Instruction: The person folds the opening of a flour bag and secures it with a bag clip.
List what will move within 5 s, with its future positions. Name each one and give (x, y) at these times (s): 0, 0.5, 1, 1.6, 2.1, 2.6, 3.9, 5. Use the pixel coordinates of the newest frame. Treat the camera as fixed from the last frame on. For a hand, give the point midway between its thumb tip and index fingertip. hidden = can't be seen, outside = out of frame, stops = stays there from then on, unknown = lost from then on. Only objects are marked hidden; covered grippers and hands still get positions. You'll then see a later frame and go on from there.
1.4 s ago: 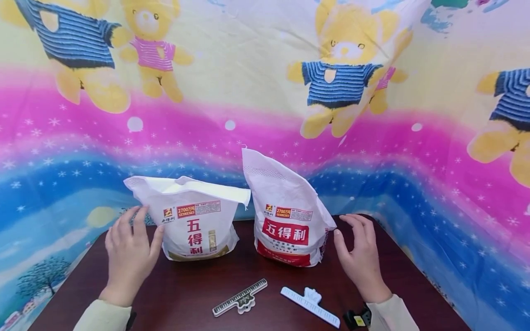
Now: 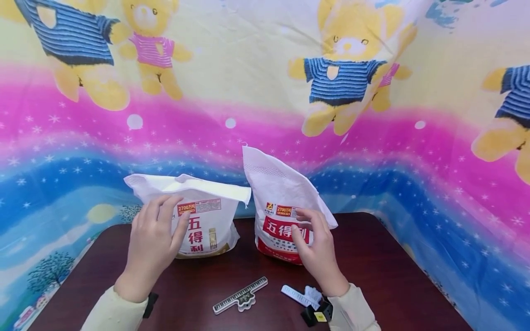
left hand: (186, 206) (194, 198) (201, 188) (214, 183) (217, 186) (218, 188) (214, 190) (213, 182)
right hand: (296, 220) (285, 211) (272, 203) (257, 195) (249, 194) (245, 195) stops

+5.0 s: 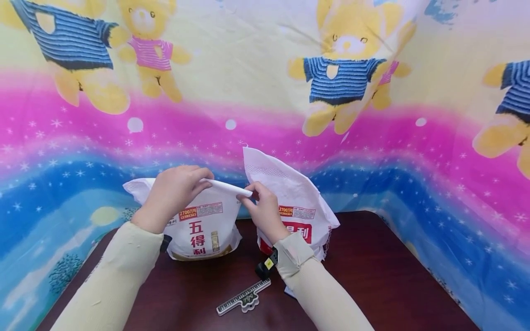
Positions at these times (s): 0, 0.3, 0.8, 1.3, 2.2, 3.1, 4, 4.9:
right hand: (243, 196) (242, 195) (242, 195) (243, 194) (241, 193) (243, 195) (250, 212) (241, 270)

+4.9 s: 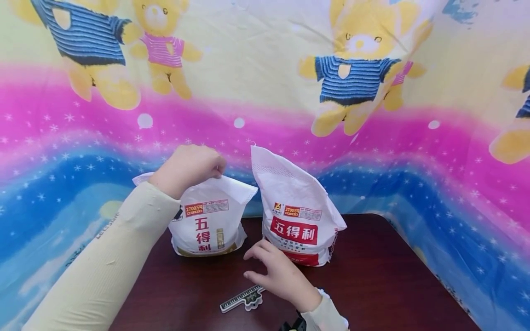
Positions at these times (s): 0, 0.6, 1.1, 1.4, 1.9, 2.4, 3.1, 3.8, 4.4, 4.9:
piano-key patterned bag clip: (247, 295) (247, 295) (246, 296) (245, 296) (245, 297) (243, 296) (242, 292) (245, 291) (247, 288) (247, 277)
right hand: (246, 269) (247, 295) (249, 303) (248, 306) (246, 305) (246, 307) (243, 297) (244, 292) (247, 288) (247, 278)

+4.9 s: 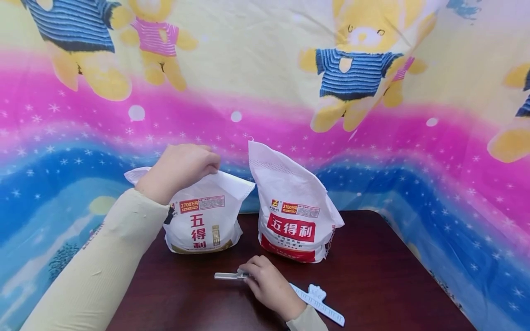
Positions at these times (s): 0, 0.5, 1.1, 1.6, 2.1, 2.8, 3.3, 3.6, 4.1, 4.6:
piano-key patterned bag clip: (243, 276) (245, 272) (243, 266) (248, 257) (250, 252) (254, 246) (258, 235) (259, 232) (259, 222) (260, 211)
right hand: (243, 277) (245, 272) (246, 265) (253, 257) (255, 252) (259, 246) (265, 235) (266, 231) (267, 221) (268, 211)

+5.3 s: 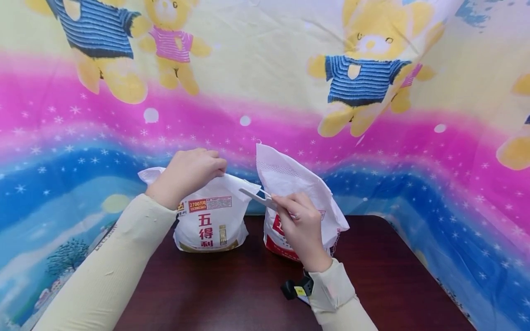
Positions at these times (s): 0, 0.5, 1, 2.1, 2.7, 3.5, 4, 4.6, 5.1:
piano-key patterned bag clip: (267, 200) (265, 196) (261, 193) (249, 186) (246, 186) (240, 183) (236, 181) (239, 183) (242, 185)
right hand: (275, 200) (271, 197) (268, 193) (255, 186) (251, 185) (246, 184) (240, 182) (244, 185) (246, 185)

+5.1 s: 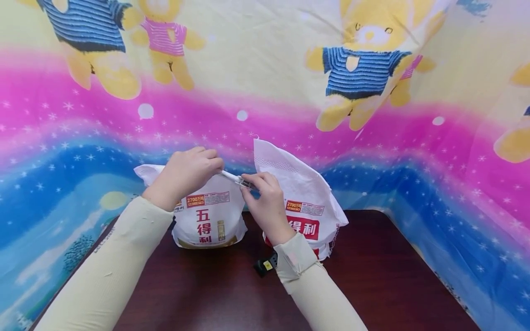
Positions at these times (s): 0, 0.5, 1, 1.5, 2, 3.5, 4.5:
piano-key patterned bag clip: (239, 181) (243, 183) (248, 183) (250, 183) (251, 186) (249, 201) (249, 201)
left hand: (221, 173) (222, 175) (223, 174) (223, 175) (224, 175) (245, 171) (297, 176)
right hand: (243, 181) (248, 184) (258, 187) (265, 191) (276, 201) (316, 207) (335, 215)

